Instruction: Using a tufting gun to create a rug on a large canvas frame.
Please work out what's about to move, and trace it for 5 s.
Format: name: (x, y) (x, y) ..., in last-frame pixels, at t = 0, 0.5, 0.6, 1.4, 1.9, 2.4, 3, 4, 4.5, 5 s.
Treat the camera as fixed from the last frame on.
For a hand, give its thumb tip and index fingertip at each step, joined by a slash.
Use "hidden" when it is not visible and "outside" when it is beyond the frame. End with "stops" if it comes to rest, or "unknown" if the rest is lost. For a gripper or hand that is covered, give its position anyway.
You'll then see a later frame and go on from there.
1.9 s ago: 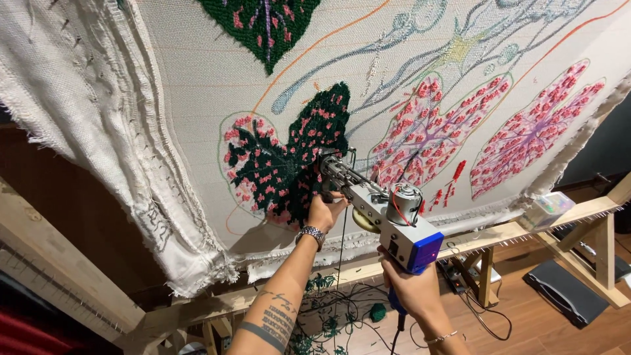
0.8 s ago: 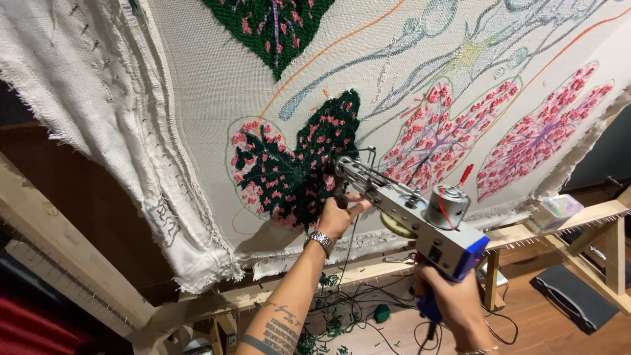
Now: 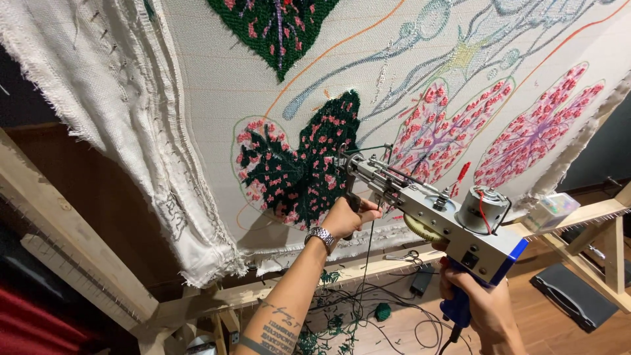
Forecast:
silver and blue tufting gun: (446, 221) (453, 226) (455, 228) (461, 229) (440, 223) (430, 220) (402, 210) (395, 215) (403, 218) (406, 215)
left hand: (379, 215)/(377, 214) (365, 209)/(371, 195) (357, 197)/(360, 181) (347, 192)/(346, 197) (367, 217)/(375, 210) (376, 217)/(375, 225) (364, 200)/(359, 199) (354, 196)/(348, 193) (356, 201)/(348, 196) (358, 198)/(352, 191)
right hand: (449, 271)/(441, 251) (454, 275)/(444, 254) (458, 278)/(448, 255) (464, 279)/(451, 257) (445, 275)/(436, 255) (432, 267)/(422, 249) (403, 252)/(406, 239) (390, 255)/(395, 246) (393, 257)/(391, 248) (398, 255)/(397, 248)

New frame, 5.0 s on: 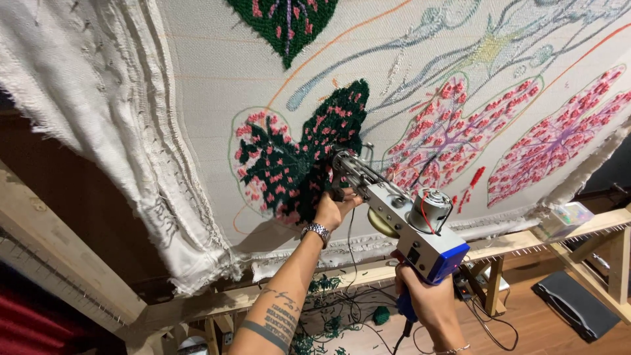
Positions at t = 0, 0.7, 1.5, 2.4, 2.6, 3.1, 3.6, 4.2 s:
silver and blue tufting gun: (410, 223) (404, 219) (400, 221) (405, 218) (443, 217) (471, 222) (458, 218) (448, 221)
left hand: (359, 200)/(352, 193) (358, 196)/(352, 191) (359, 195)/(357, 186) (332, 183)/(344, 191) (380, 210)/(380, 205) (394, 209)/(396, 212) (384, 218)/(385, 219) (377, 227)/(381, 232)
right hand: (401, 269)/(400, 261) (400, 265)/(403, 253) (447, 263)/(430, 208) (450, 264)/(432, 210) (467, 272)/(463, 234) (492, 281)/(484, 266) (479, 282)/(463, 258) (464, 281)/(452, 260)

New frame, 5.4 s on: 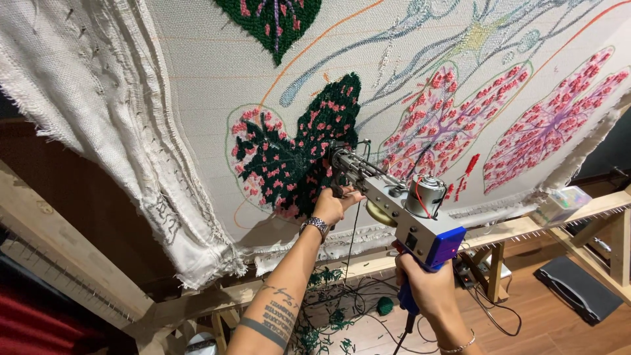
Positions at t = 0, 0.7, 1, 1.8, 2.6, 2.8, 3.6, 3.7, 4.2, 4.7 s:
silver and blue tufting gun: (404, 212) (410, 211) (433, 221) (439, 224) (404, 213) (407, 223) (445, 235) (439, 235) (431, 228) (428, 230)
left hand: (359, 195)/(354, 195) (359, 193)/(357, 188) (369, 209)/(366, 193) (385, 223)/(379, 223) (365, 203)/(359, 202) (364, 207)/(358, 204) (338, 159)/(331, 159) (332, 158)/(330, 160) (329, 181)/(322, 180) (346, 201)/(346, 204)
right hand: (400, 257)/(397, 249) (407, 253)/(405, 242) (434, 271)/(432, 257) (447, 280)/(441, 267) (405, 257)/(405, 246) (403, 265)/(402, 256) (447, 291)/(440, 271) (443, 292)/(436, 271) (432, 283)/(427, 266) (431, 285)/(426, 268)

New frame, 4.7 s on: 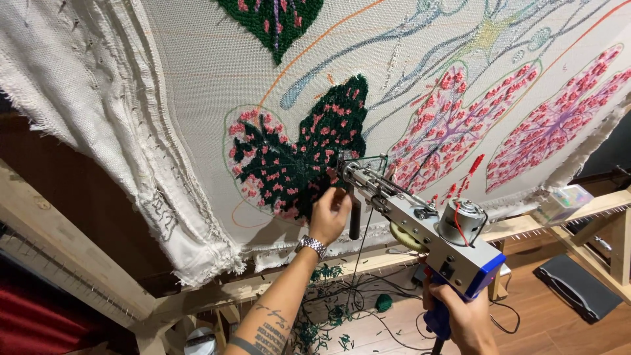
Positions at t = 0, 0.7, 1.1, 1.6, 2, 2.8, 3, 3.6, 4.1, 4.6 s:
silver and blue tufting gun: (432, 230) (423, 226) (407, 219) (400, 215) (408, 216) (457, 232) (451, 232) (442, 226) (435, 223) (403, 215)
left hand: (346, 199)/(346, 201) (359, 200)/(365, 212) (352, 193)/(353, 207) (347, 186)/(340, 201) (350, 186)/(340, 205) (386, 214)/(388, 214) (385, 215)/(389, 220) (382, 217)/(385, 222) (378, 218)/(378, 224) (363, 197)/(362, 199)
right hand: (434, 286)/(429, 269) (424, 281)/(424, 266) (410, 269)/(412, 260) (399, 261)/(401, 254) (404, 263)/(404, 251) (464, 295)/(450, 270) (460, 294)/(448, 270) (450, 285)/(442, 270) (441, 279)/(435, 267) (402, 263)/(406, 253)

